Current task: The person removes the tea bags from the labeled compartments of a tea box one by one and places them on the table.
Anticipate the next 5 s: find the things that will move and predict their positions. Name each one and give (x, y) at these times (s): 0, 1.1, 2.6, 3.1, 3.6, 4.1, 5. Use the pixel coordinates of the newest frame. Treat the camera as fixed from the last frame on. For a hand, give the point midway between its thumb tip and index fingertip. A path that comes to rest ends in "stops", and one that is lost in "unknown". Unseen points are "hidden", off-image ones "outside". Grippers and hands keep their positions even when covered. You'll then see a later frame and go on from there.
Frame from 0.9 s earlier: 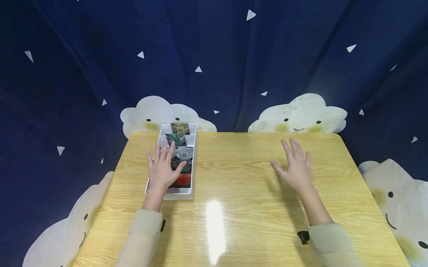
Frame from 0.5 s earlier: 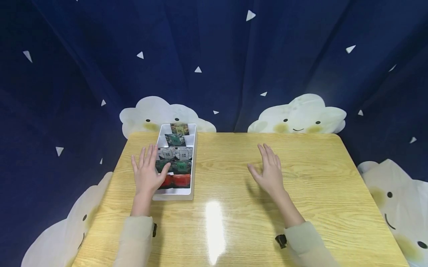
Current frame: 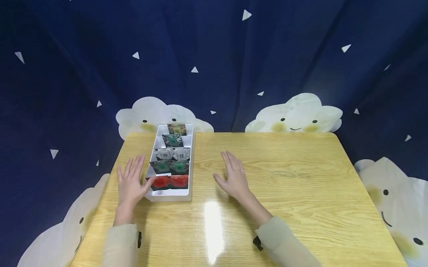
white compartment tea box: (171, 160) (171, 160) (172, 159) (173, 161) (178, 164) (184, 169) (191, 176)
left hand: (152, 166) (150, 174) (150, 174) (152, 176) (156, 180) (162, 184) (169, 192)
right hand: (220, 163) (186, 174) (189, 172) (192, 175) (197, 179) (204, 184) (212, 193)

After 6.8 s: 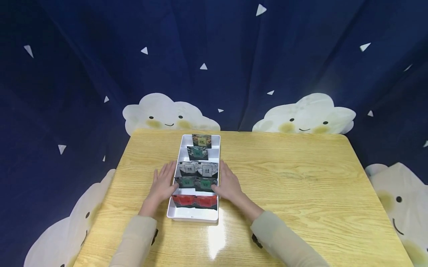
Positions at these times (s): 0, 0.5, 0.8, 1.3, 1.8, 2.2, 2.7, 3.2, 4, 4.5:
white compartment tea box: (197, 176) (197, 176) (198, 178) (202, 181) (202, 185) (204, 188) stops

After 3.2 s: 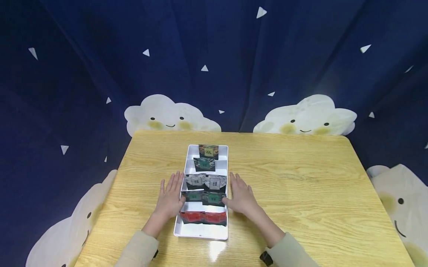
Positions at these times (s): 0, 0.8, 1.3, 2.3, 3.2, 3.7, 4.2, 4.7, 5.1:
red tea bag: (215, 218) (215, 218) (215, 218) (210, 217) (212, 207) (229, 182) (243, 171) stops
right hand: (228, 185) (211, 208) (211, 214) (213, 212) (218, 199) (236, 175) (249, 164) (245, 163) (246, 165)

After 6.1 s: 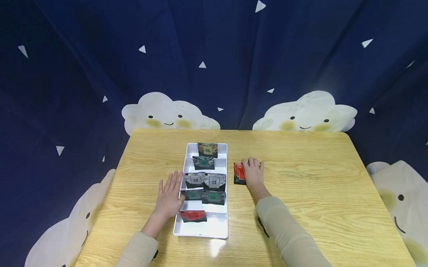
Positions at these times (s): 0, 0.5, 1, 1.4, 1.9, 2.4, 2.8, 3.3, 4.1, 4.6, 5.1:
red tea bag: (193, 216) (193, 216) (193, 216) (193, 216) (193, 216) (193, 216) (193, 216) (193, 216) (190, 215) (196, 208) (216, 186)
right hand: (246, 164) (244, 164) (246, 161) (243, 159) (228, 168) (206, 193) (196, 208) (195, 208) (197, 209) (202, 200) (225, 178)

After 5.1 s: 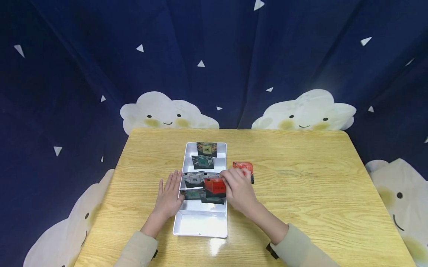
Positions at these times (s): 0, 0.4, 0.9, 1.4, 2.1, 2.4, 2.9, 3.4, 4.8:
red tea bag: (215, 186) (244, 168) (263, 169) (263, 172) (262, 172) (261, 173) (265, 174) stops
right hand: (224, 178) (253, 162) (270, 160) (270, 161) (267, 163) (267, 163) (268, 161) (251, 158) (211, 191)

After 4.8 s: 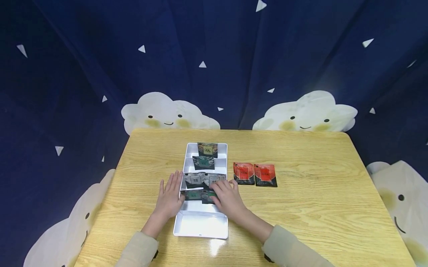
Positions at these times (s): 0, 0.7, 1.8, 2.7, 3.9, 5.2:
green tea bag: (209, 197) (210, 196) (220, 183) (275, 168) (283, 176) (283, 176)
right hand: (212, 192) (213, 191) (227, 174) (281, 160) (287, 167) (289, 163)

